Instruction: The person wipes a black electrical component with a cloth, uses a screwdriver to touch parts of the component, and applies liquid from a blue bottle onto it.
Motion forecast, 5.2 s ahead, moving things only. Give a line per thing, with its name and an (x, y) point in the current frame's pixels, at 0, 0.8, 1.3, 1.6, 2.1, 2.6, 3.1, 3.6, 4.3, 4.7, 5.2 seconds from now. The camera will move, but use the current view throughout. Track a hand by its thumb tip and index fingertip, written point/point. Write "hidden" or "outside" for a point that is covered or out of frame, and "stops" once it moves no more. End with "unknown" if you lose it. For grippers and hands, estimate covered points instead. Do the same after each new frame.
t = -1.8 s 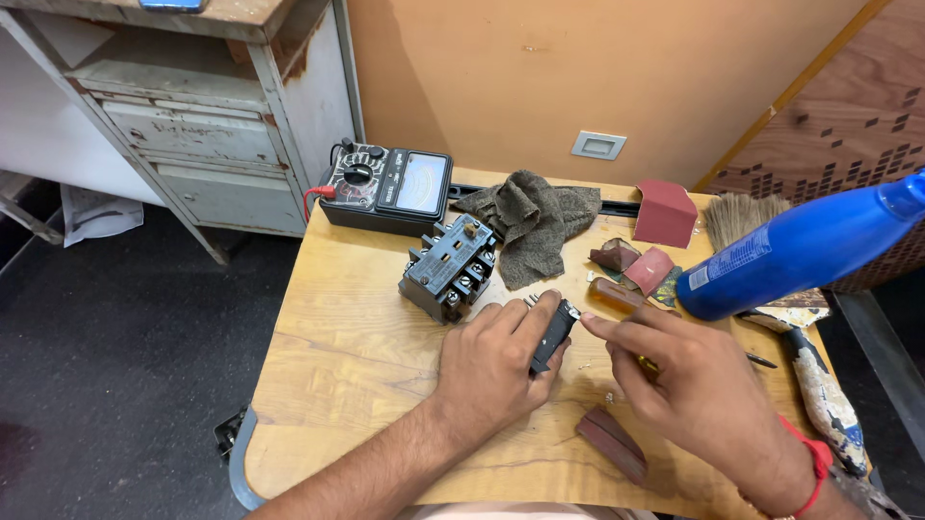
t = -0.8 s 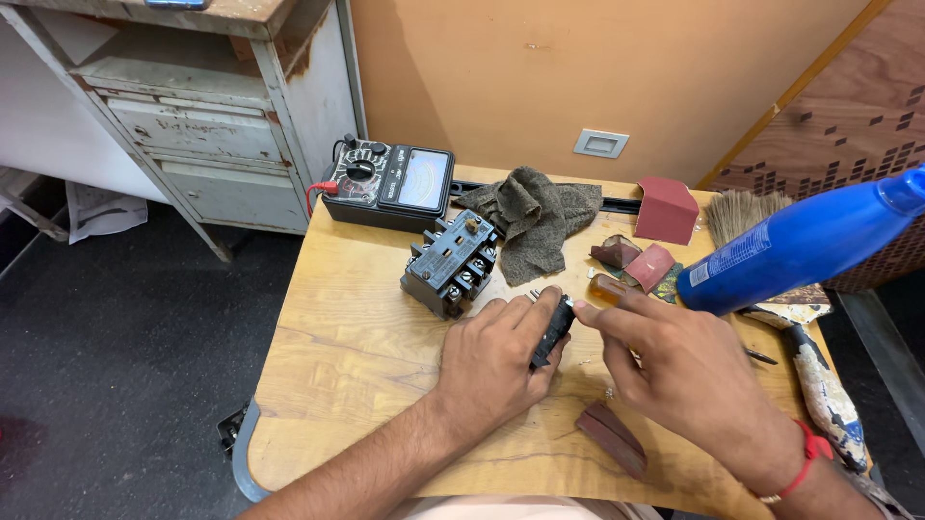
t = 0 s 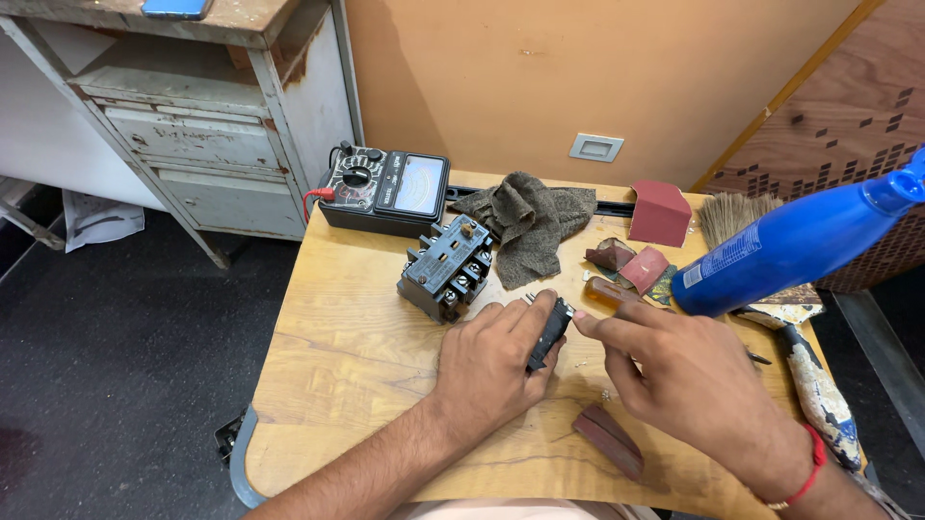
yellow-handled screwdriver: (636, 361) (645, 365) (635, 355) (629, 355) (630, 354) (636, 356) (630, 352) (633, 354) (607, 291) (627, 279) (679, 343)
left hand: (557, 350)/(549, 292) (557, 350)/(550, 293) (557, 350)/(549, 291) (554, 349)/(547, 290) (553, 346)/(547, 289) (554, 344)/(548, 288) (554, 346)/(547, 291) (552, 346)/(544, 290) (553, 352)/(543, 293) (554, 345)/(527, 308) (567, 358)/(519, 328)
right hand: (604, 347)/(579, 320) (617, 353)/(589, 326) (607, 347)/(583, 316) (604, 342)/(579, 311) (601, 339)/(576, 307) (605, 345)/(582, 314) (603, 340)/(577, 311) (603, 343)/(575, 313) (559, 317)/(572, 310) (611, 294)/(608, 286) (674, 351)/(683, 325)

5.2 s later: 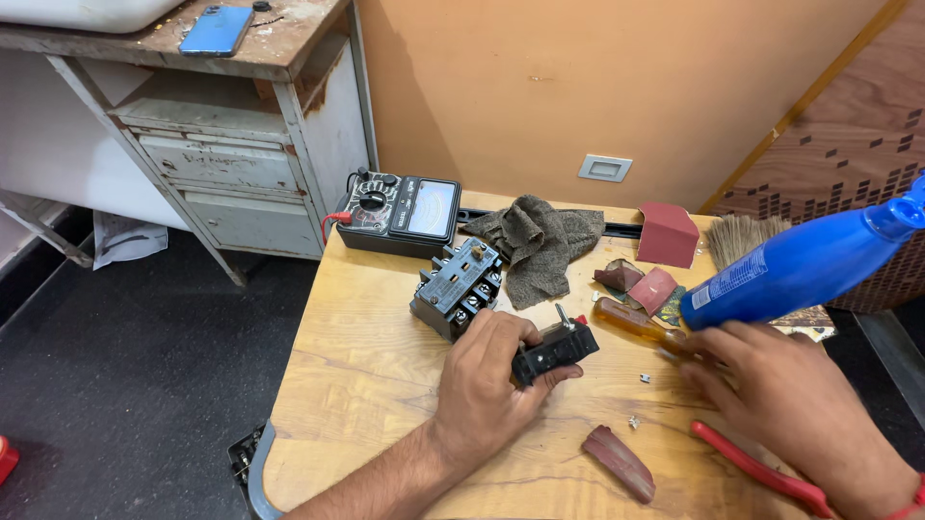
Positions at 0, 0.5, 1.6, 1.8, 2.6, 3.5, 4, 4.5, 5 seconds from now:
black electrical component: (554, 352) (557, 365) (573, 348) (570, 346) (580, 317) (572, 331) (553, 355) (481, 364) (504, 311)
grey-brown cloth: (538, 246) (528, 242) (625, 243) (558, 219) (536, 238) (536, 238) (536, 238) (536, 238) (571, 246)
yellow-handled screwdriver: (691, 361) hidden hidden (758, 405) stops
left hand: (580, 377)/(532, 346) (576, 375)/(538, 348) (562, 366)/(547, 342) (554, 365)/(544, 353) (540, 394)/(515, 282) (535, 379)/(547, 300) (563, 389)/(548, 327) (500, 380)/(483, 339) (517, 327)/(493, 283)
right hand: (686, 369)/(695, 343) (539, 259)/(545, 228) (670, 163)/(697, 170) (574, 191)/(590, 180) (604, 361)/(610, 282) (582, 387)/(586, 273) (563, 381)/(597, 335) (604, 313)/(611, 290) (599, 249)/(600, 235)

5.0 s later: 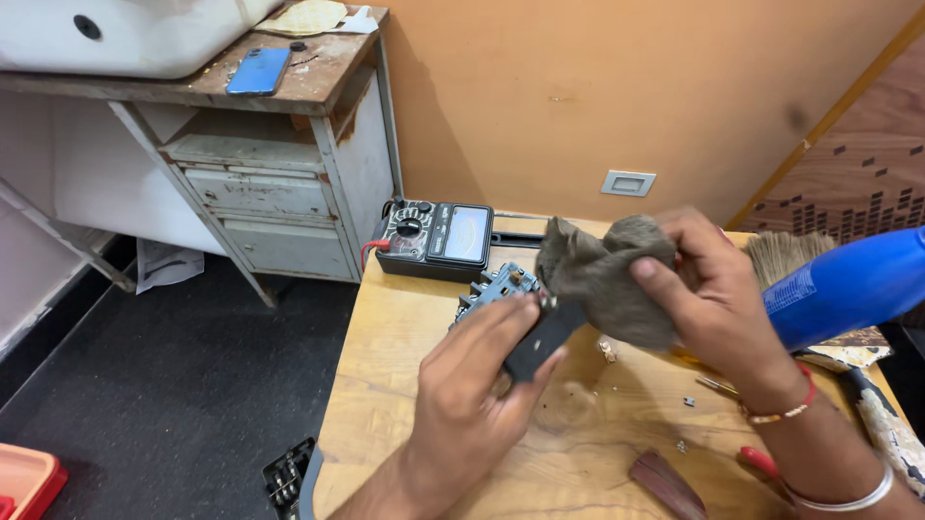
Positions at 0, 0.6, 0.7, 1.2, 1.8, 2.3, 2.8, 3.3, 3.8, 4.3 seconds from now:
black electrical component: (543, 339) (569, 304) (569, 309) (570, 311) (578, 312) (562, 298) (533, 313) (519, 318) (486, 268) (513, 294)
grey-brown cloth: (610, 277) (602, 274) (600, 276) (610, 286) (617, 287) (634, 314) (577, 319) (540, 309) (564, 256) (568, 264)
blue plastic bottle: (841, 285) (841, 285) (841, 285) (841, 285) (841, 285) (841, 285) (841, 285) (841, 285) (841, 285) (813, 291)
left hand: (556, 355)/(532, 312) (568, 320)/(564, 267) (567, 323)/(565, 268) (566, 321)/(564, 271) (572, 327)/(573, 276) (581, 308)/(551, 267) (559, 313)/(534, 264) (527, 326)/(518, 270) (511, 281)/(474, 239) (541, 302)/(507, 257)
right hand: (631, 273)/(631, 259) (589, 304)/(597, 275) (597, 300)/(608, 279) (585, 306)/(611, 277) (596, 301)/(619, 280) (725, 284)/(697, 287) (613, 310)/(586, 281) (572, 328)/(536, 332) (558, 277)/(541, 260) (834, 323)/(870, 282)

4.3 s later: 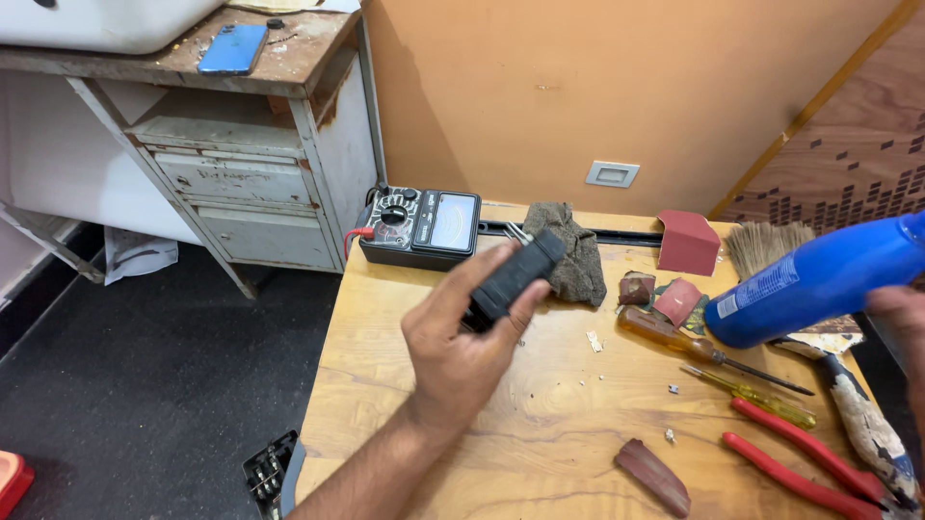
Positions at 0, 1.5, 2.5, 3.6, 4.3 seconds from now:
black electrical component: (513, 280) (598, 344) (597, 333) (529, 336) (546, 312)
grey-brown cloth: (569, 257) (569, 257) (569, 257) (569, 257) (735, 292)
blue plastic bottle: (821, 280) (754, 286) (890, 250) (852, 287) (852, 287)
left hand: (542, 289)/(508, 242) (627, 358)/(600, 310) (623, 356)/(597, 309) (557, 354)/(525, 301) (572, 330)/(532, 278)
right hand: (832, 312)/(870, 271) (707, 339)/(674, 267) (819, 271)/(921, 201) (586, 296)/(588, 236) (763, 241)/(793, 218)

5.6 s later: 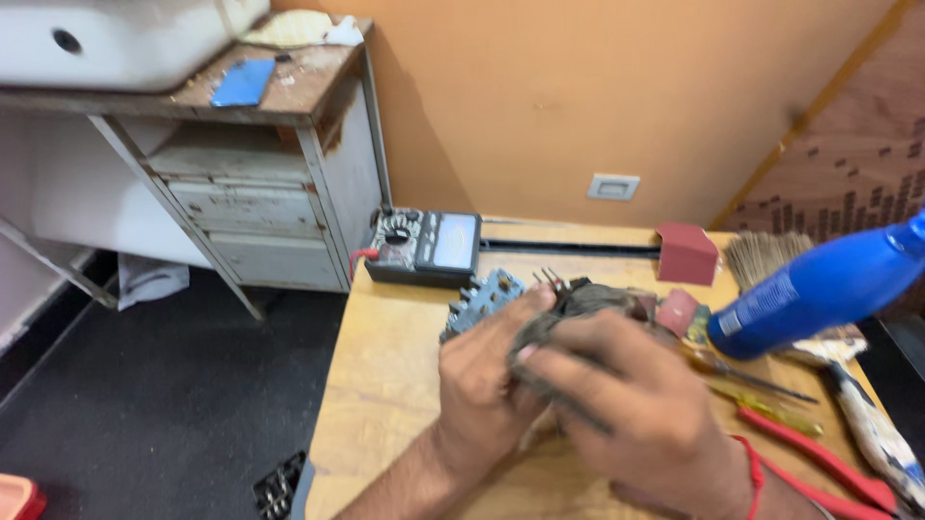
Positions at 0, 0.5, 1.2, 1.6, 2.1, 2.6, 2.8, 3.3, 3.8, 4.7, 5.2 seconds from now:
black electrical component: (556, 303) (540, 338) (545, 343) (539, 345) (545, 336) (548, 345) (538, 337) (538, 345) (547, 332) (537, 338) (529, 357)
grey-brown cloth: (581, 318) (590, 313) (592, 333) (578, 310) (590, 306) (589, 321) (590, 299) (602, 336) (607, 340) (566, 364) (575, 359)
right hand: (558, 389)/(538, 359) (590, 373)/(577, 356) (598, 327)/(573, 311) (580, 338)/(562, 318) (581, 368)/(551, 356) (597, 326)/(579, 303) (571, 365)/(550, 350) (586, 355)/(597, 326) (598, 263)/(601, 257) (525, 371)/(540, 350) (537, 354)/(556, 342)

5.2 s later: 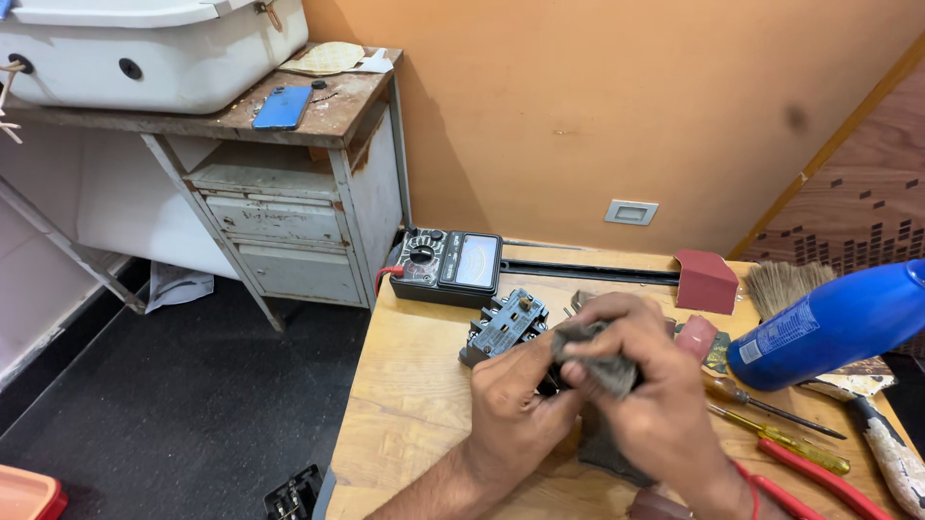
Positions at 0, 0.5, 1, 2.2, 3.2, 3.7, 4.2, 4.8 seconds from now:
black electrical component: (554, 371) (580, 358) (575, 339) (604, 347) (582, 352) (603, 368) (582, 351) (585, 352)
grey-brown cloth: (600, 376) (635, 391) (641, 376) (644, 343) (630, 380) (665, 396) (660, 412) (637, 404)
left hand: (580, 376)/(574, 325) (601, 370)/(577, 324) (553, 338)/(572, 303) (578, 306)/(637, 304) (583, 328)/(590, 307) (602, 346)/(611, 322) (584, 328)/(576, 307) (584, 325)/(584, 306)
right hand: (562, 369)/(581, 358) (617, 321)/(627, 318) (620, 348)/(638, 334) (653, 361)/(632, 302) (636, 375)/(631, 344) (669, 384)/(659, 338) (676, 317)/(676, 293) (628, 337)/(632, 304)

